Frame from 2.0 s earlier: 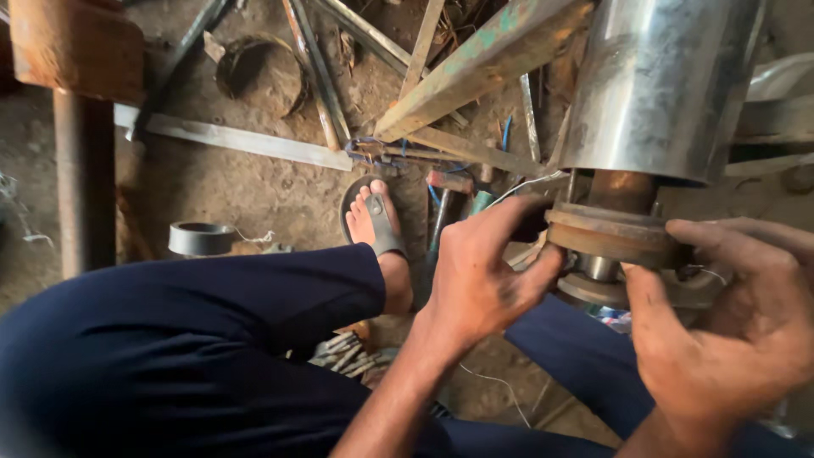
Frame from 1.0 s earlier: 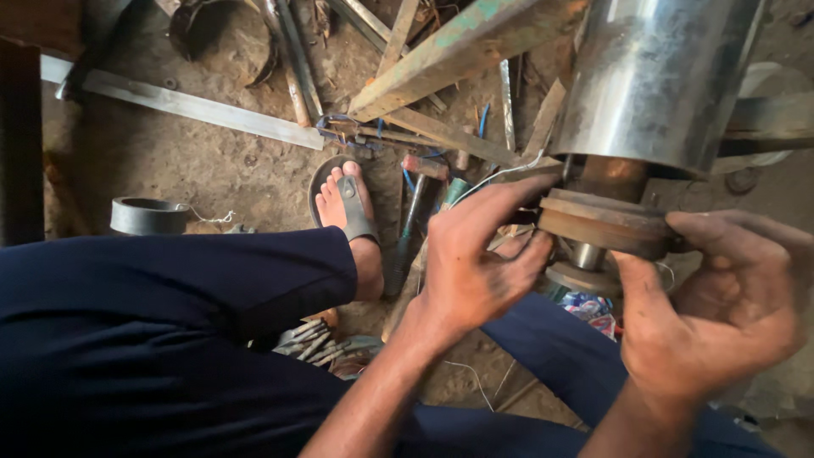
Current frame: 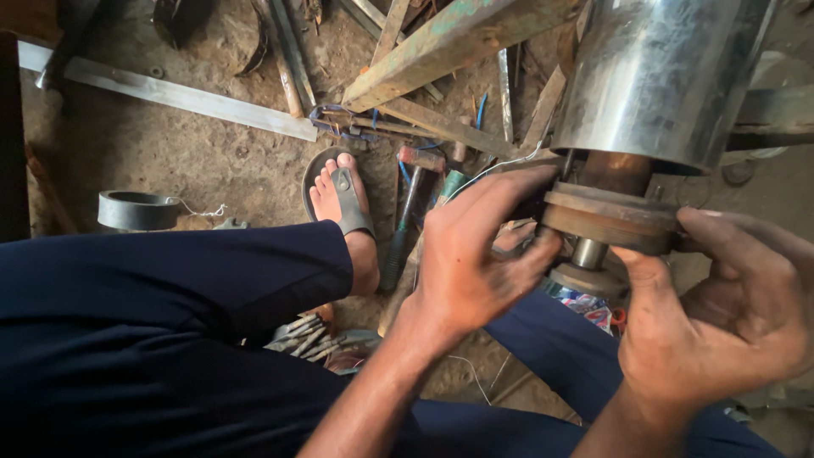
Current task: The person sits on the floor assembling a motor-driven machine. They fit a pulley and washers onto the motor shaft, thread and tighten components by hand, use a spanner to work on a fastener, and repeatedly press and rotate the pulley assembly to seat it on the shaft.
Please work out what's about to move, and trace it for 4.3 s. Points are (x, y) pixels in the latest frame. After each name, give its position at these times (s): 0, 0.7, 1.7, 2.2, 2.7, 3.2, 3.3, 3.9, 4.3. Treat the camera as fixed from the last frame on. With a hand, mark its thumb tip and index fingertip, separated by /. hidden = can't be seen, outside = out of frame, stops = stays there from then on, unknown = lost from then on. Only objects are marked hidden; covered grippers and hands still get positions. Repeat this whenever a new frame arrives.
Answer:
rusty round metal pulley / end cap: (610, 218) (610, 213) (606, 218) (592, 206) (590, 216) (587, 203) (588, 195) (593, 187) (587, 191)
left hand: (550, 235)/(545, 167) (544, 231)/(559, 95) (534, 232)/(532, 135) (541, 214)/(537, 152) (522, 225)/(517, 133) (524, 221)/(521, 123) (525, 210)/(523, 120) (527, 206)/(533, 126) (523, 210)/(537, 117)
right hand: (617, 243)/(696, 231) (677, 293)/(705, 162) (619, 250)/(707, 179) (604, 236)/(619, 209) (596, 241)/(627, 197) (594, 233)/(610, 206) (600, 213)/(614, 217) (599, 215)/(625, 180) (589, 217)/(604, 215)

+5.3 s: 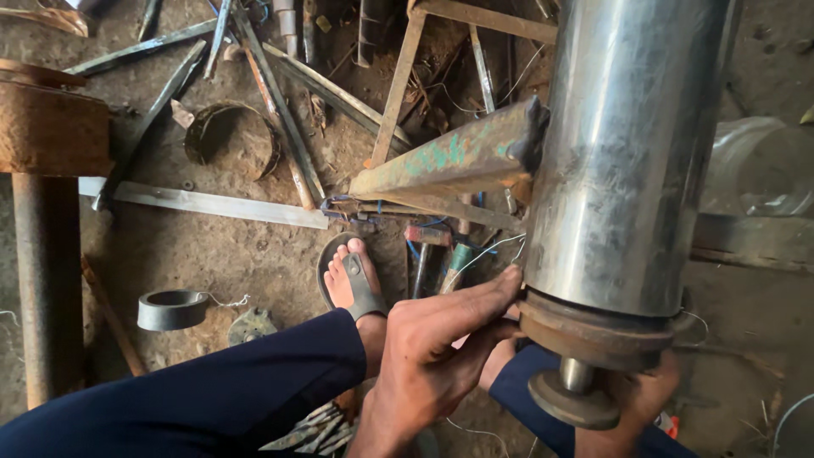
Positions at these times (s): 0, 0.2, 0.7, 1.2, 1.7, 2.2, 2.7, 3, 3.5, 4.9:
rusty round metal pulley / end cap: (595, 333) (594, 324) (591, 304) (590, 306) (576, 288) (567, 277) (563, 262) (553, 262) hidden (562, 250)
left hand: (516, 334)/(512, 285) (515, 327)/(508, 283) (510, 304)/(507, 255) (514, 306)/(510, 258) (500, 302)/(502, 250) (502, 307)/(496, 245) (519, 305)/(516, 277) (512, 312)/(512, 285) (518, 304)/(519, 298) (531, 286)/(521, 289)
right hand: (643, 341)/(621, 335) (602, 336)/(610, 325) (604, 317)/(610, 302) (613, 320)/(631, 304) (599, 301)/(599, 299) (580, 296)/(592, 279) (583, 299)/(635, 283) (583, 292)/(631, 280) (594, 289)/(655, 280) (585, 271)/(637, 265)

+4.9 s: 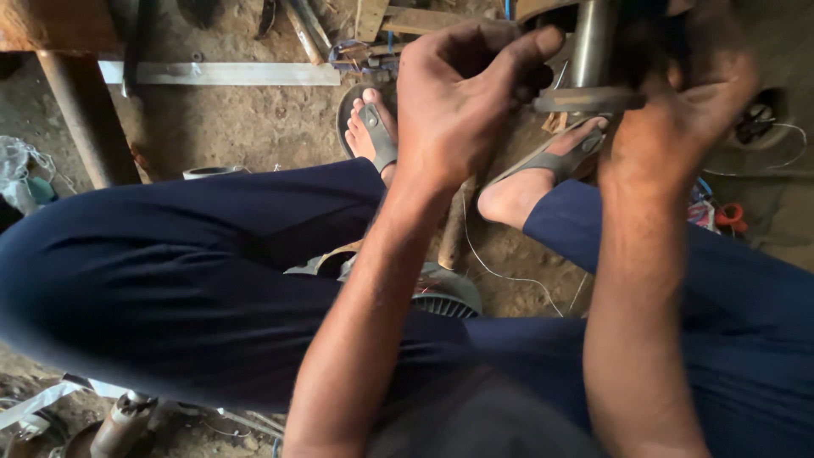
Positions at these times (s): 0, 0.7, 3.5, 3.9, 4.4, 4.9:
rusty round metal pulley / end cap: (598, 8) outside hidden hidden outside outside
right hand: (634, 52)/(708, 26) (658, 65)/outside outside outside outside (750, 2)/outside

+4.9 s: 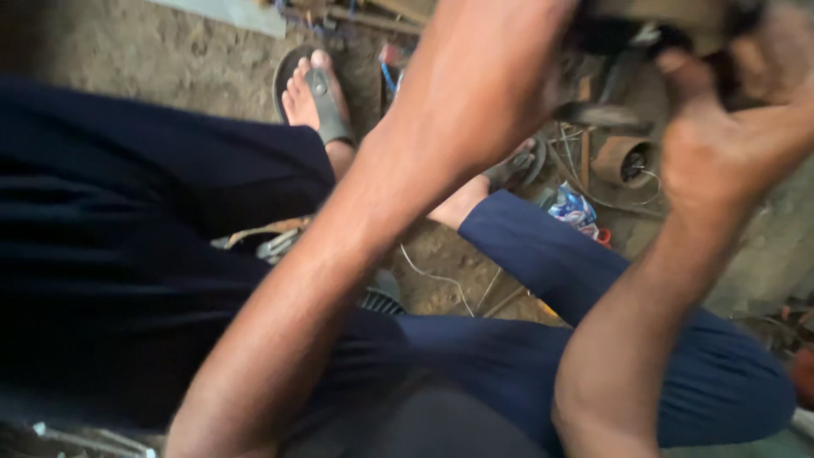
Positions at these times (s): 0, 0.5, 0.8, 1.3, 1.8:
rusty round metal pulley / end cap: (655, 19) (642, 9) (627, 11) (615, 19) (589, 24)
left hand: (549, 52)/(568, 10) (519, 34)/outside (533, 26)/outside outside outside
right hand: (672, 69)/(754, 43) (655, 69)/(733, 30) (652, 61)/(696, 25) (613, 68)/(677, 32) (522, 111)/(524, 100)

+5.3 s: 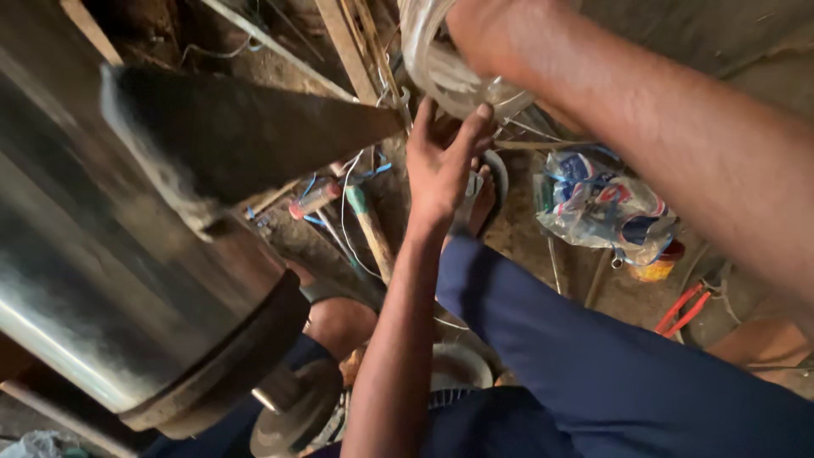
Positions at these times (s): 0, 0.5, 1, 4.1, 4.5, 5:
clear plastic jar: (468, 53) (473, 46) (456, 66) (489, 74) (488, 74) (453, 125)
left hand: (481, 114)/(440, 93) (484, 108)/(454, 82) (483, 125)/(468, 92) (451, 134)/(452, 111) (459, 139)/(456, 113) (472, 129)/(466, 107)
right hand: (465, 42)/(470, 32) (478, 72)/(462, 32) (494, 116)/(483, 64) unknown

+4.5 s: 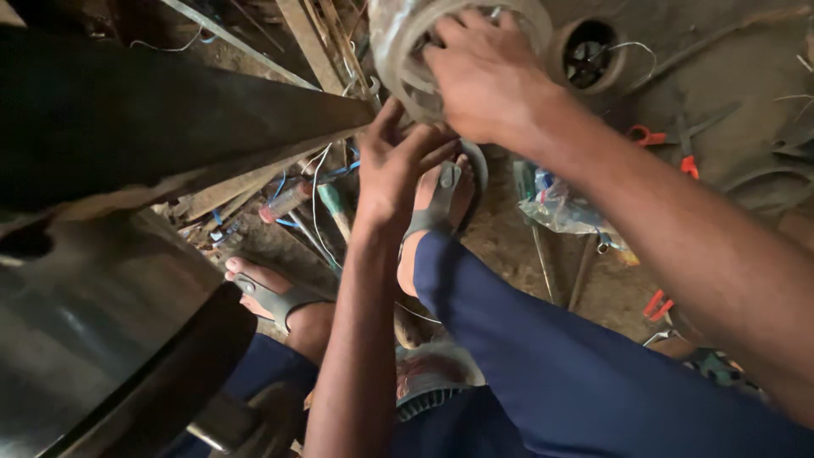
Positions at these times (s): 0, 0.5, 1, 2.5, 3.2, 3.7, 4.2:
clear plastic jar: (455, 51) (411, 119) (445, 99) (467, 75) (461, 67) (464, 52) outside
left hand: (434, 128)/(430, 102) (447, 118)/(440, 95) (448, 114)/(428, 78) (520, 108)/(473, 72) (512, 100)/(479, 67) (507, 97)/(456, 60) (515, 53)/(479, 26)
right hand: (451, 102)/(430, 64) (486, 114)/(465, 95) (589, 56)/(572, 45) (464, 8)/outside (486, 1)/outside (573, 77)/(601, 53) (586, 89)/(593, 58)

